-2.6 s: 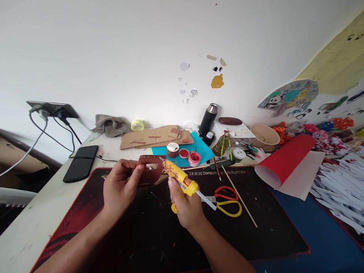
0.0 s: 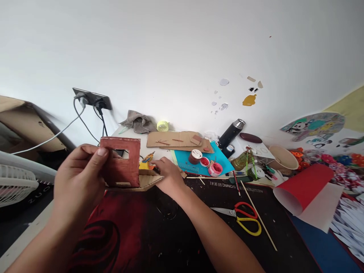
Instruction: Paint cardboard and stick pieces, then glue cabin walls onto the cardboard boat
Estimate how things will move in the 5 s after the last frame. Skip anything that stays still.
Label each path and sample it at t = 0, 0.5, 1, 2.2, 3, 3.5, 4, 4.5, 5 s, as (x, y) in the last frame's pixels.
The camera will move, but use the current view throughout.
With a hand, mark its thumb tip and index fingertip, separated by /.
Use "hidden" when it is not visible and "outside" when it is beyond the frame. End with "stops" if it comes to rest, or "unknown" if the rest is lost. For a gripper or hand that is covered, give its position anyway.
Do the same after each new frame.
cardboard boat with red-brown cabin: (123, 167) (180, 180) (194, 192) (195, 197) (197, 206) (196, 214) (197, 214) (195, 214) (194, 214)
left hand: (117, 146)/(101, 155) (176, 169)/(167, 174) (184, 179)/(179, 172) (194, 193)/(188, 207) (182, 206)/(188, 209) (186, 210)/(195, 204) (181, 209)/(192, 186) (180, 209)/(191, 184) (180, 206)/(188, 185)
right hand: (151, 173)/(150, 166) (191, 182)/(188, 184) (208, 189)/(202, 195) (209, 197)/(201, 188) (213, 204)/(204, 195) (212, 213)/(202, 208) (212, 218)/(202, 214) (210, 214)/(199, 210) (209, 214)/(199, 207)

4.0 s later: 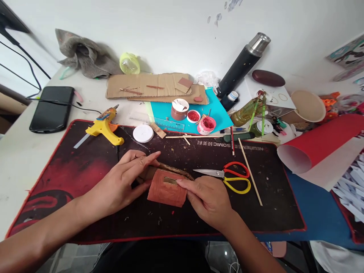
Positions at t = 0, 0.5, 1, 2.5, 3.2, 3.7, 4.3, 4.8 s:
cardboard boat with red-brown cabin: (167, 184) (167, 183) (168, 180) (172, 183) (170, 182) (168, 183) (165, 178) (172, 173)
left hand: (150, 176)/(162, 151) (150, 176)/(159, 148) (150, 173)/(158, 149) (149, 190)/(157, 193) (151, 194)/(159, 188) (149, 188)/(155, 188) (156, 164)/(153, 162) (173, 165)/(172, 163)
right hand: (187, 187)/(176, 183) (189, 180)/(175, 176) (189, 178)/(178, 171) (188, 181)/(183, 179) (186, 179)/(181, 176) (191, 178)/(183, 168) (176, 181)/(175, 176) (187, 181)/(178, 165)

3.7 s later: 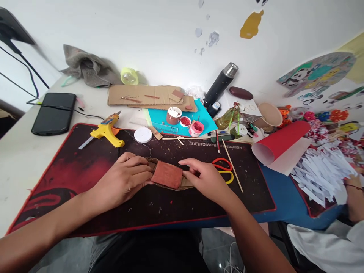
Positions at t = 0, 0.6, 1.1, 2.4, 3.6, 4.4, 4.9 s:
cardboard boat with red-brown cabin: (167, 175) (164, 171) (171, 163) (174, 169) (177, 169) (175, 164) (177, 156)
left hand: (152, 178)/(156, 180) (156, 159)/(153, 158) (173, 157)/(170, 157) (182, 166)/(179, 169) (186, 164)/(180, 144) (177, 163)/(171, 149) (179, 168)/(177, 161)
right hand: (186, 170)/(178, 163) (174, 172)/(172, 170) (185, 166)/(175, 158) (178, 173)/(173, 163) (183, 169)/(178, 166) (179, 167)/(178, 162) (178, 162)/(181, 160)

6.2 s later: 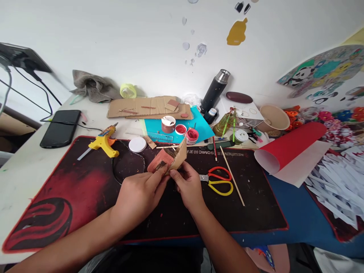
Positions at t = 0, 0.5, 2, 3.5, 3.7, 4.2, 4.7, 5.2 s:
cardboard boat with red-brown cabin: (166, 165) (160, 175) (152, 173) (149, 167) (153, 165) (153, 163) (154, 163) (148, 155)
left hand: (167, 176)/(167, 169) (150, 173)/(152, 148) (160, 179)/(154, 155) (162, 162)/(144, 131) (161, 160)/(151, 133) (160, 162)/(153, 130) (162, 161)/(155, 132) (152, 147)/(148, 129)
right hand: (168, 170)/(170, 164) (168, 178)/(166, 171) (163, 175)/(159, 173) (163, 169)/(160, 158) (163, 166)/(157, 158) (167, 161)/(158, 161) (165, 160)/(158, 162) (165, 168)/(165, 151)

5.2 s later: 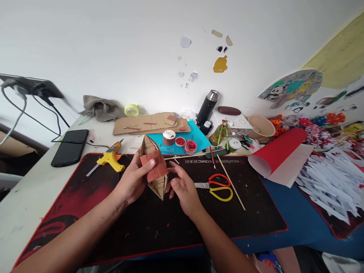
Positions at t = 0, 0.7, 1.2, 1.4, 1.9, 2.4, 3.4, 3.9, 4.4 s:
cardboard boat with red-brown cabin: (154, 167) (165, 170) (164, 168) (164, 168) (156, 171) (144, 190) (159, 160) stops
left hand: (158, 158)/(152, 143) (157, 167)/(162, 156) (164, 171)/(161, 152) (163, 172)/(160, 154) (146, 164)/(152, 155) (159, 165)/(168, 177) (157, 163)/(160, 154) (161, 165)/(164, 156) (161, 165)/(163, 158)
right hand: (170, 177)/(167, 162) (182, 162)/(170, 171) (172, 168)/(172, 160) (170, 169)/(170, 161) (183, 163)/(175, 157) (184, 158)/(170, 159) (177, 165)/(174, 170) (169, 173)/(167, 175) (166, 174)/(167, 180)

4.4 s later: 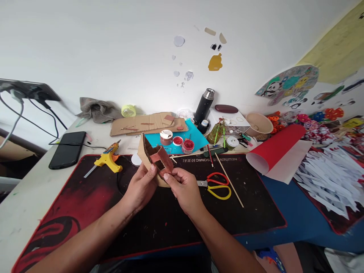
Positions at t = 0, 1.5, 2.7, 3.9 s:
cardboard boat with red-brown cabin: (158, 162) (161, 170) (161, 172) (157, 176)
left hand: (157, 164)/(160, 157) (159, 171)/(166, 158) (159, 169)/(166, 161) (161, 177)/(163, 158)
right hand: (163, 173)/(164, 179) (170, 167)/(164, 161) (165, 169)/(162, 163) (162, 175)/(160, 177)

